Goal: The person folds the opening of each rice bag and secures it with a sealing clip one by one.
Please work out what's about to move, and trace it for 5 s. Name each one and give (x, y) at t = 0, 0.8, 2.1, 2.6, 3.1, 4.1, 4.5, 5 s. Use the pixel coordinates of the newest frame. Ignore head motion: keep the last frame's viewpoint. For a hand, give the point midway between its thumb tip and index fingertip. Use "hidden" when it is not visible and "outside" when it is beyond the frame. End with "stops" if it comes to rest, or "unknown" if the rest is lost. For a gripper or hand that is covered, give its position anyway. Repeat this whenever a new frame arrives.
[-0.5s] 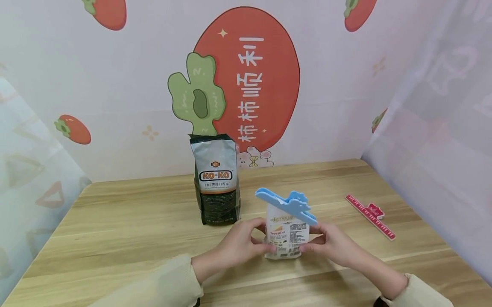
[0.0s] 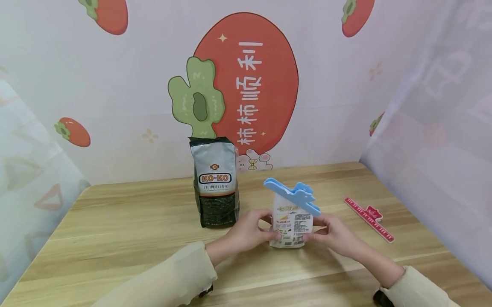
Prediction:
small white rice bag with blue clip: (292, 222) (295, 207) (294, 197) stops
left hand: (283, 230) (285, 213) (281, 202) (277, 212) (266, 219) (195, 202) (193, 193) (200, 190)
right hand: (303, 230) (305, 215) (303, 203) (310, 203) (319, 208) (257, 204) (245, 199) (237, 192)

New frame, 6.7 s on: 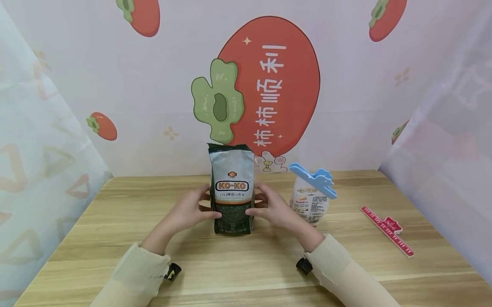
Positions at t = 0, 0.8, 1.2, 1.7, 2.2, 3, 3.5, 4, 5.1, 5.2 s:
green and silver KO-KO rice bag: (232, 190) (234, 201) (236, 208) (238, 218) (240, 227) (242, 238) stops
left hand: (218, 200) (221, 212) (223, 221) (225, 231) (226, 241) (228, 251) (218, 230) (228, 190) (253, 193) (253, 194)
right hand: (246, 197) (249, 209) (251, 217) (254, 226) (256, 234) (258, 245) (259, 235) (262, 203) (256, 196) (256, 196)

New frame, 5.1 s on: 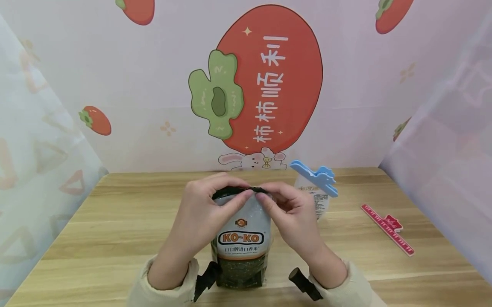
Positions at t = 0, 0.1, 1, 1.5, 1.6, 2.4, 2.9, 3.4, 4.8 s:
right hand: (256, 196) (256, 196) (257, 197) (257, 198) (257, 198) (266, 206) (265, 211) (263, 213) (255, 208)

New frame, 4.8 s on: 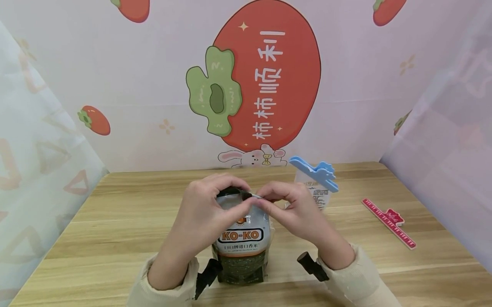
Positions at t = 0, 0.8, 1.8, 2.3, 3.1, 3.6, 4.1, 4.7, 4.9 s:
left hand: (252, 198) (251, 199) (246, 203) stops
right hand: (254, 205) (252, 207) (257, 213) (258, 211) (301, 200) (355, 186) (379, 178) (393, 190) (397, 196)

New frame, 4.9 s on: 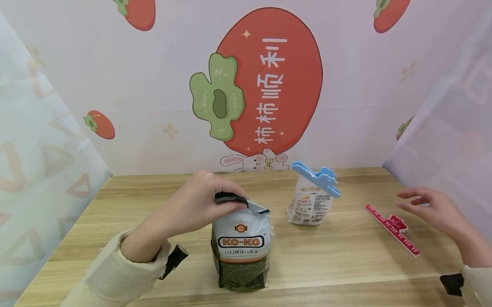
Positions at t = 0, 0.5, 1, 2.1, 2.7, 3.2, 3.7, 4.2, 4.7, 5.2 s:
red and white sealing clip: (394, 229) (394, 229) (394, 229) (392, 227) (390, 225) (387, 212) (380, 198) (377, 188) (378, 182) (369, 191)
right hand: (399, 201) (399, 214) (401, 221) (399, 222) (394, 213) (393, 207) (388, 195) (388, 187) (391, 181) (385, 190)

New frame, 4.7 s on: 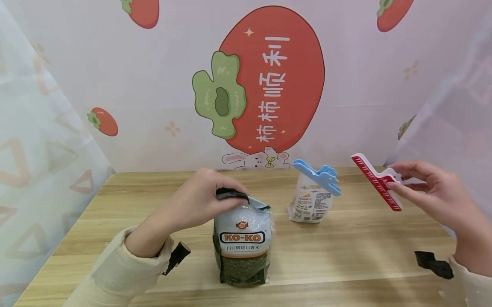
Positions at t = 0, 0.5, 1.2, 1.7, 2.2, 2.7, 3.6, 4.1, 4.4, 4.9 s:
red and white sealing clip: (378, 181) (369, 189) (337, 197) (315, 202) (303, 211) (298, 212) (294, 216) (290, 217) (285, 218) (281, 217)
right hand: (392, 180) (386, 189) (352, 200) (329, 204) (314, 213) (301, 214) (296, 212) (292, 214) (286, 217) (283, 218)

